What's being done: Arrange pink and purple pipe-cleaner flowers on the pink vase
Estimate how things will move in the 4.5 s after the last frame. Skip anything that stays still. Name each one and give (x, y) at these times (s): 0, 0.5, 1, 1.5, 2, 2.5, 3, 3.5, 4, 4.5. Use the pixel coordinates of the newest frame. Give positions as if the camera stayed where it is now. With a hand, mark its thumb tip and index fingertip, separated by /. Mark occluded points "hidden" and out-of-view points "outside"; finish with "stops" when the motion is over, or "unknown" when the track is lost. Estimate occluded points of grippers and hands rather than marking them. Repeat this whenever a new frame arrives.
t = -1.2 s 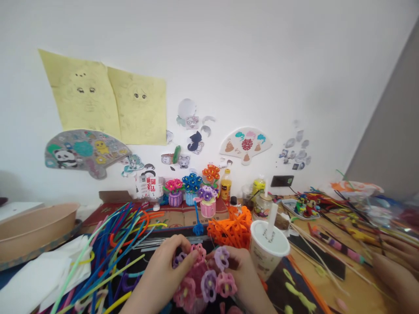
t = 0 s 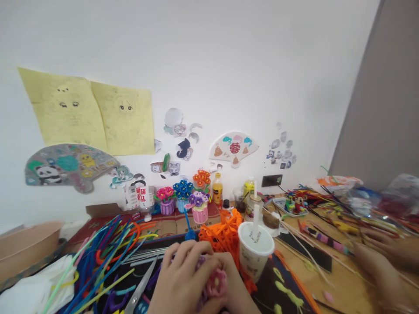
pink pipe-cleaner flower: (217, 283) (159, 217) (179, 231) (182, 233) (184, 241) (184, 246) (178, 236) (182, 244) (181, 243) (183, 252)
left hand: (217, 289)/(219, 265) (172, 219)/(166, 216) (188, 228)/(184, 237) (191, 232)/(186, 241) (192, 245)/(186, 252) (191, 246)/(185, 254) (186, 237)/(184, 242) (190, 244)/(185, 251) (189, 241)/(185, 250) (171, 242)/(179, 248)
right hand: (198, 276)/(200, 281) (193, 277)/(195, 279) (195, 284)/(193, 284) (202, 284)/(198, 281) (200, 284)/(198, 284) (202, 283)/(200, 283) (202, 283)/(195, 281) (201, 284)/(196, 282) (200, 276)/(206, 282) (190, 275)/(196, 278)

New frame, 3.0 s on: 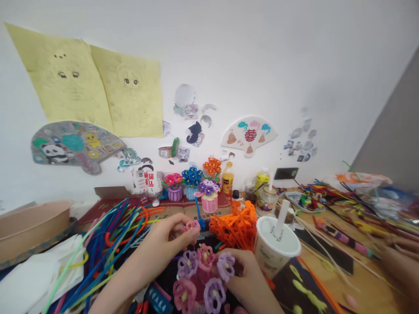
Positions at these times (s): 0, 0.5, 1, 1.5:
pink pipe-cleaner flower: (192, 228) (195, 237) (194, 235) (196, 244)
left hand: (202, 230)/(197, 234) (205, 237)/(198, 244) (204, 234)/(198, 242) (183, 233)/(191, 238)
right hand: (218, 279)/(210, 276) (216, 281)/(211, 277) (215, 270)/(221, 277) (204, 269)/(210, 272)

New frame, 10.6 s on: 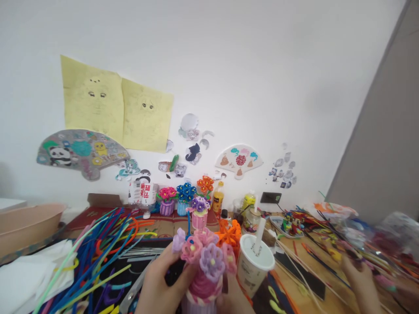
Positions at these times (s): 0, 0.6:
right hand: (275, 274)/(257, 250) (237, 257)/(222, 251)

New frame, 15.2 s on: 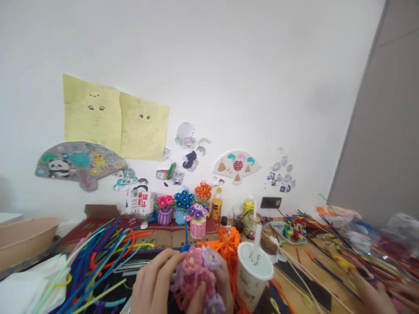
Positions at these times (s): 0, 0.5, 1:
right hand: (374, 268)/(373, 242) (202, 285)/(208, 260) (197, 281)/(202, 259)

